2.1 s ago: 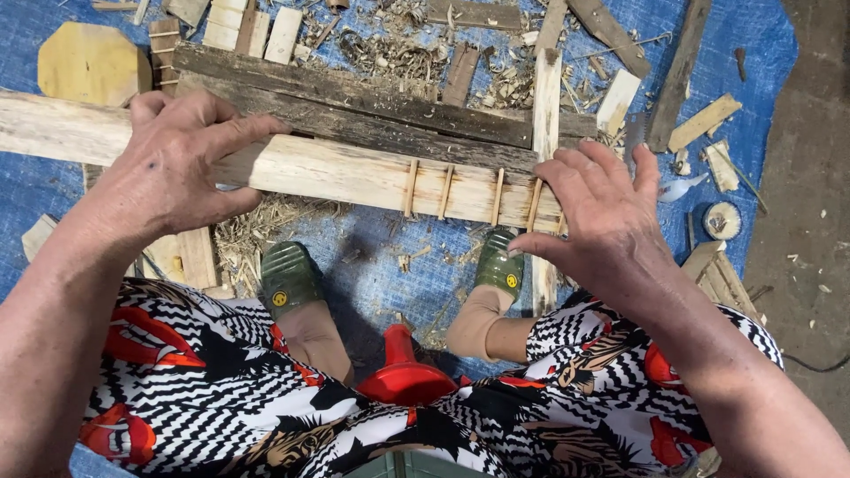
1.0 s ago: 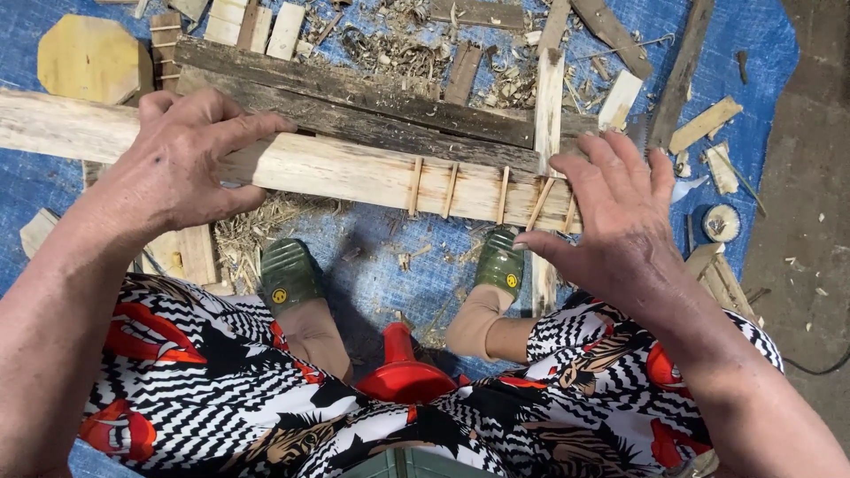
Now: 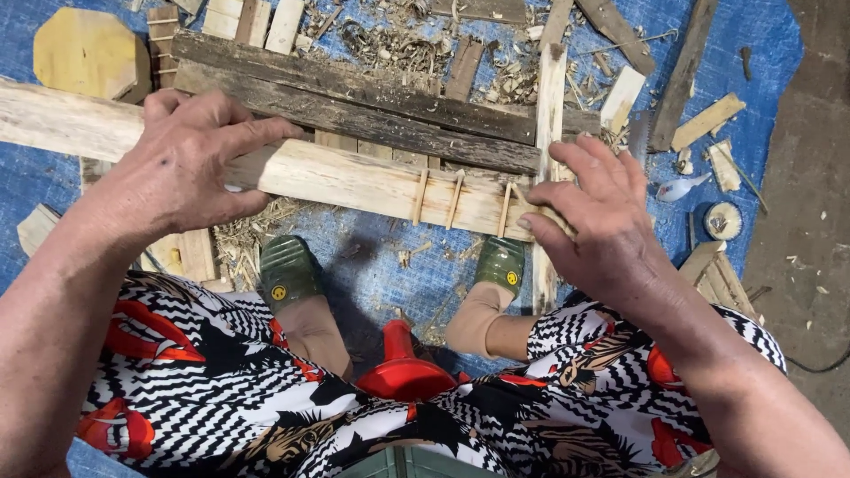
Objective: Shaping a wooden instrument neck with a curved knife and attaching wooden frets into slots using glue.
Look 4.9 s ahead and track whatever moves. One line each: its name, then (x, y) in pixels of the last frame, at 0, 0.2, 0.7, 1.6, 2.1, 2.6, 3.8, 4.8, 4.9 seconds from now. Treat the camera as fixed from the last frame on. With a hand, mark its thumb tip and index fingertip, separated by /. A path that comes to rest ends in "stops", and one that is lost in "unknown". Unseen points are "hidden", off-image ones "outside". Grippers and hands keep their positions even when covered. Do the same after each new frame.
thin wooden fret: (552, 219) (562, 222) (521, 204) (545, 197) (538, 203) (539, 212) (538, 216) stops
right hand: (526, 219)/(534, 198) (546, 212)/(543, 213) (553, 219)/(535, 206) (553, 208)/(546, 173) (539, 209)/(545, 172) (550, 249)/(549, 166) (528, 251)/(539, 176) (525, 249)/(536, 182) (526, 251)/(534, 183)

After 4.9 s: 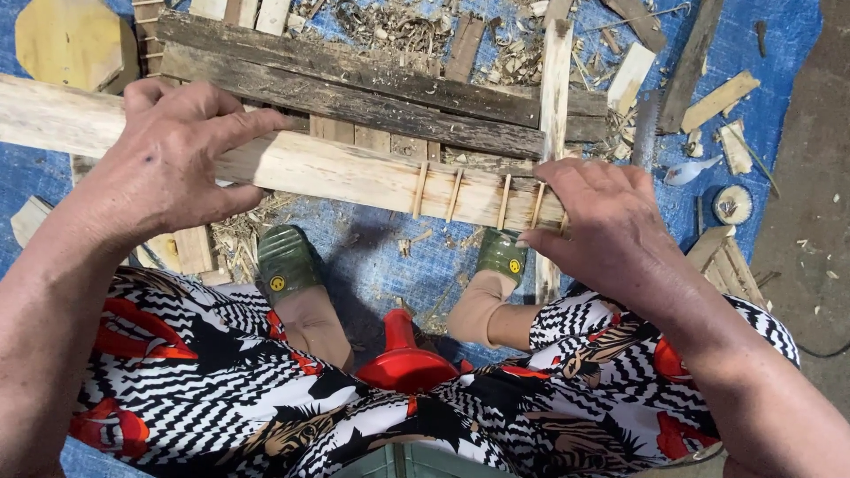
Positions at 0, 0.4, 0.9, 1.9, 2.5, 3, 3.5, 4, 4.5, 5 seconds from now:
pale wooden instrument neck: (305, 165) (306, 165) (299, 159) (313, 135) (321, 136) (317, 108) (319, 98) (327, 95) (343, 100) (343, 100)
thin wooden fret: (538, 206) (540, 204) (520, 194) (447, 127) (453, 126) (458, 118) (457, 117) hidden hidden hidden
left hand: (253, 196)/(284, 120) (256, 197)/(286, 125) (264, 196)/(281, 123) (304, 155)/(304, 119) (307, 161)/(311, 116) (311, 133)/(313, 88) (311, 121)/(315, 80) (312, 126)/(320, 78) (270, 160)/(279, 93) (350, 330)/(378, 255)
right hand: (529, 241)/(539, 170) (534, 244)/(536, 166) (542, 240)/(560, 131) (620, 267)/(618, 179) (617, 269)/(612, 194) (624, 282)/(617, 208) (624, 302)/(613, 210) (619, 302)/(608, 216) (834, 384)/outside (650, 332)/(649, 342)

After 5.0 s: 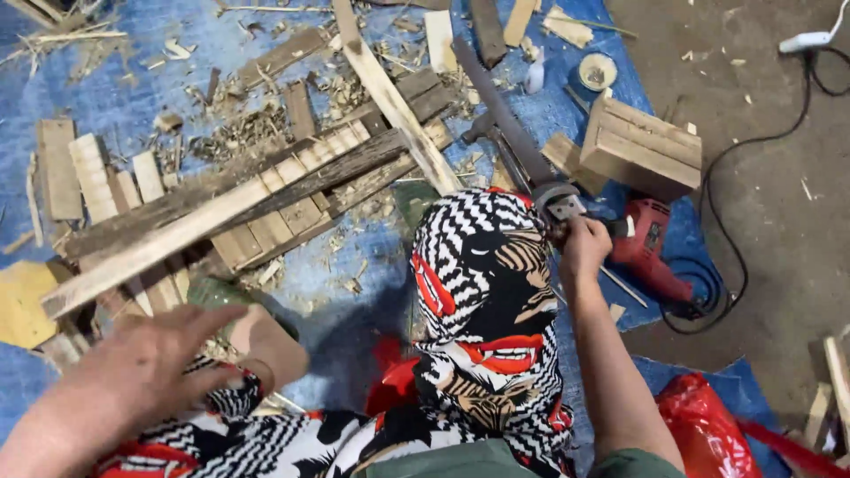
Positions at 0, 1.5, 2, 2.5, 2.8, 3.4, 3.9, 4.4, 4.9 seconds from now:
small white glue bottle: (534, 76) (531, 66) (305, 169) (298, 180) (327, 187) (339, 145) (322, 149) stops
small white glue cap: (541, 54) hidden (336, 184) (330, 203) (282, 185) (310, 214) (310, 220) stops
left hand: (249, 375)/(253, 309) (324, 255)/(335, 230) (312, 188)/(303, 162) (300, 185)/(299, 168) (263, 169)/(262, 156) (293, 203)/(293, 195) (294, 208)/(293, 203) stops
right hand: (570, 219)/(572, 228) (542, 74)/(550, 66) (342, 204)/(334, 185) (339, 216)/(325, 198) (355, 208)/(340, 187) (362, 162)/(354, 145) (339, 169)/(340, 147) (332, 162)/(335, 145) (332, 164)/(338, 147)

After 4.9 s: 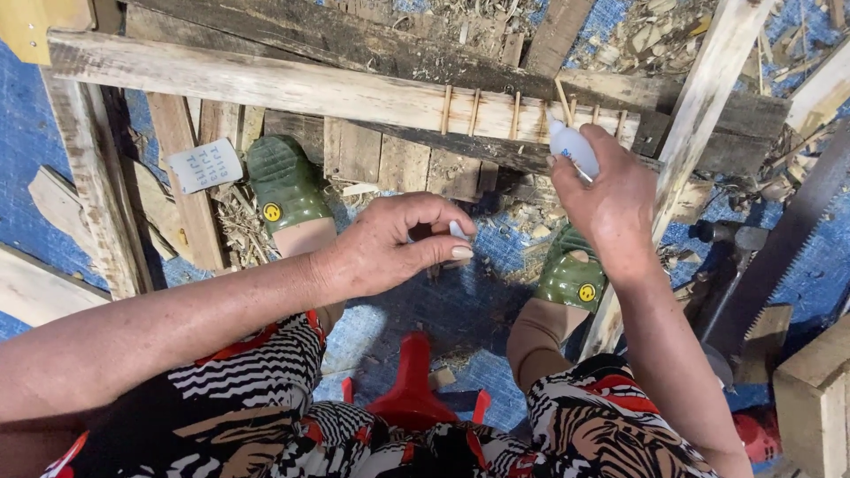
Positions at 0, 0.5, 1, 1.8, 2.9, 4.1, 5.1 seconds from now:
small white glue bottle: (574, 151) (572, 167) (572, 168) (562, 196) (519, 235) outside (827, 266)
small white glue cap: (458, 231) (459, 232) (460, 232) (455, 206) (471, 216) outside outside
left hand: (467, 249)/(469, 236) (464, 245)/(469, 231) (461, 240)/(466, 228) (454, 213)/(461, 194) (464, 214)/(467, 198) (440, 229)/(452, 197) (453, 240)/(462, 215)
right hand: (552, 161)/(579, 133) (557, 173)/(579, 148) (557, 176)/(580, 150) (547, 215)/(565, 183) (515, 249)/(522, 211) (837, 265)/outside (744, 215)/(736, 220)

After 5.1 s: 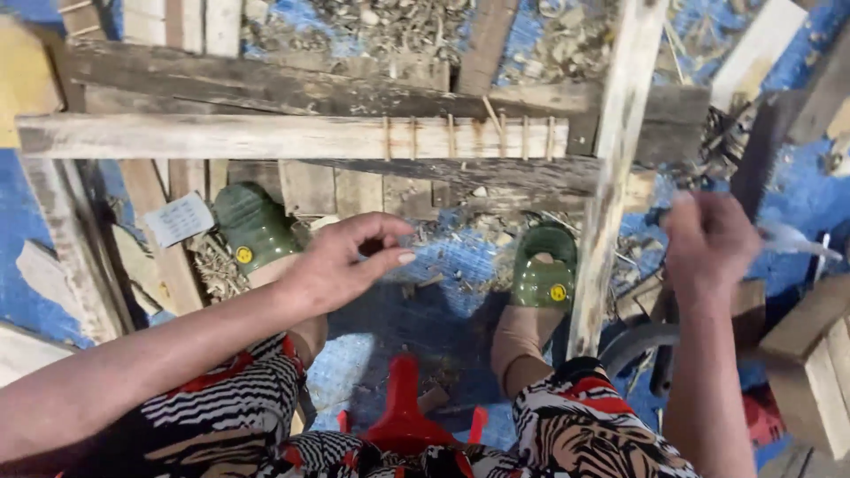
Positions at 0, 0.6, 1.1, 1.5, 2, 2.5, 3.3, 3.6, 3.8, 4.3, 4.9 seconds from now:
thin wooden fret: (493, 116) (495, 119) (491, 120) (496, 112) (476, 170) (497, 152) (482, 149) stops
left hand: (405, 260)/(413, 235) (375, 258)/(382, 238) (370, 263)/(378, 241) (375, 260)/(385, 241) (457, 170)/(465, 162) (485, 152)/(490, 148) (490, 122)/(488, 126) stops
right hand: (682, 199)/(677, 205) (488, 100)/(499, 93) (487, 104)/(492, 96) (491, 89)/(490, 71) (510, 160)/(512, 153) (513, 164)/(517, 160) (489, 176)/(490, 164) (484, 176)/(483, 162) (483, 178)/(483, 161) (483, 174)/(482, 160) (484, 170)/(482, 160)

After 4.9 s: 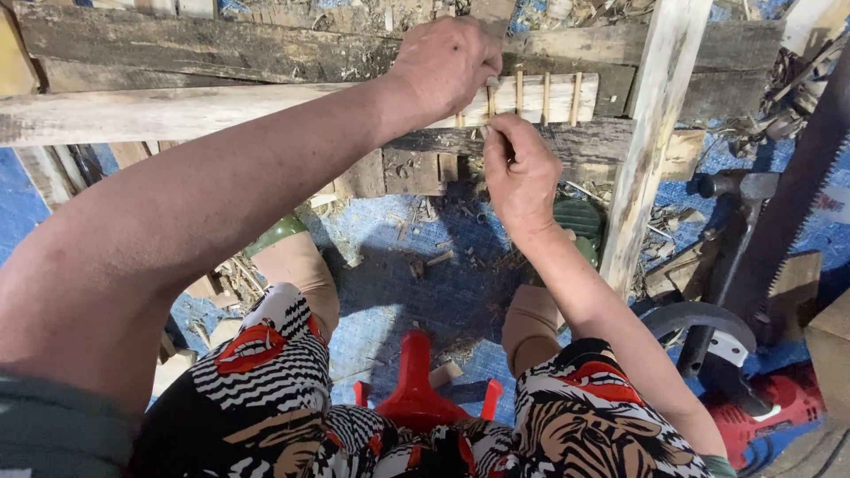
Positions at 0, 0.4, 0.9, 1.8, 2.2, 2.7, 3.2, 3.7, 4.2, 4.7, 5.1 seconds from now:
left hand: (496, 68)/(495, 74) (498, 70)/(498, 74) (497, 70)/(498, 74) (448, 117)/(496, 88) (444, 120)/(485, 91) (436, 121)/(489, 92) (442, 124)/(484, 94) (443, 123)/(492, 89) (431, 127)/(480, 93) (454, 119)/(468, 104) (438, 137)/(451, 129)
right hand: (491, 133)/(488, 120) (489, 133)/(488, 120) (491, 131)/(492, 103) (492, 129)/(494, 103) (491, 132)/(494, 105) (521, 136)/(523, 103) (505, 145)/(498, 115) (507, 148)/(497, 112) (502, 139)/(491, 109) (498, 124)/(502, 80) (498, 112)/(497, 90)

